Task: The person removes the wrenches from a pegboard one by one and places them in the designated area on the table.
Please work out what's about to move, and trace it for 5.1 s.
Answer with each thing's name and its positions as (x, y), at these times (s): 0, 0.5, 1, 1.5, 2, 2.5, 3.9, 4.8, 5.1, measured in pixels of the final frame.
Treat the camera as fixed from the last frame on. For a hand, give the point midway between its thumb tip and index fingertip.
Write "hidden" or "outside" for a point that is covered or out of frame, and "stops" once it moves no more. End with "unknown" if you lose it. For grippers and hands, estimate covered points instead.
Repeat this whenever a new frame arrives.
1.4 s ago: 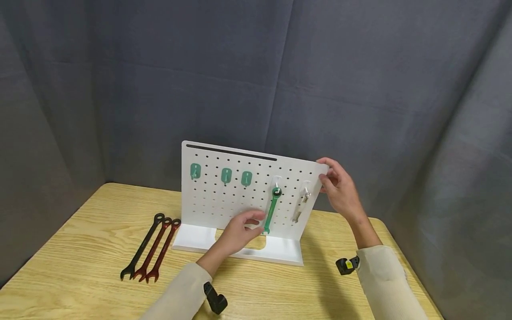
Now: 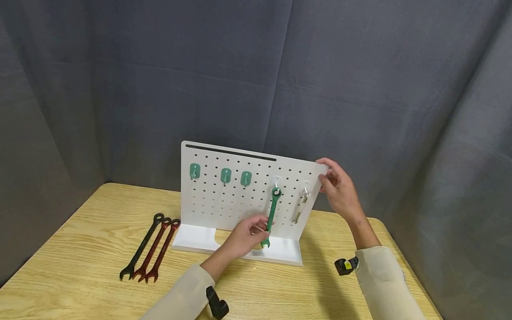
green combination wrench: (271, 217) (271, 221) (273, 223) (273, 224) (273, 223) (265, 226) (183, 238) (140, 239) (136, 240)
left hand: (271, 225) (272, 228) (273, 231) (275, 232) (274, 231) (267, 234) (187, 242) (149, 241) (144, 242)

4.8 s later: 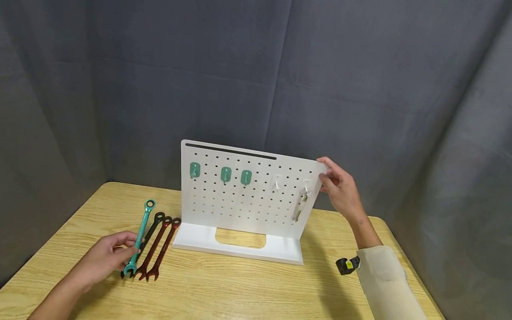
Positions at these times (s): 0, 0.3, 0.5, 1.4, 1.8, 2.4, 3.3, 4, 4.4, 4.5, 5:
left hand: (150, 240) (144, 241) (141, 239) (140, 240) (140, 241) (150, 237) (213, 233) (258, 232) (279, 226) (283, 223) (293, 212)

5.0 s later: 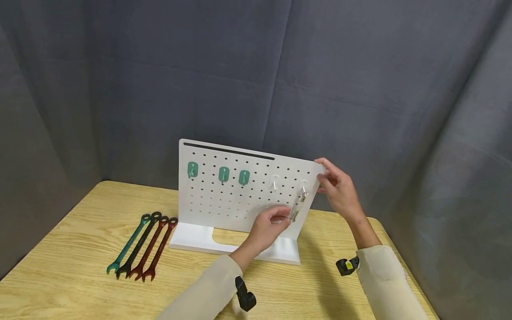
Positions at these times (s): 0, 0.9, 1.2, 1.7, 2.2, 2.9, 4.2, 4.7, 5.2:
small silver wrench with white handle: (298, 206) (302, 212) (301, 215) (302, 218) (304, 217) (303, 219) (245, 235) (205, 236) (170, 234)
left hand: (290, 212) (299, 217) (299, 220) (301, 224) (303, 223) (301, 225) (245, 239) (208, 240) (176, 235)

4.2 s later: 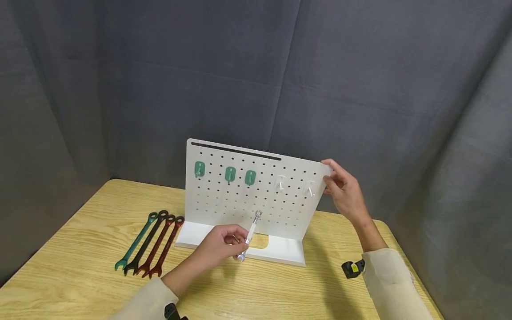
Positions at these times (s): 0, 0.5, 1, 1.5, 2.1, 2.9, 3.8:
small silver wrench with white handle: (250, 235) (211, 235) (176, 233) (149, 233) (132, 236) stops
left hand: (250, 239) (214, 239) (182, 234) (156, 232) (140, 235) (136, 237) (139, 233)

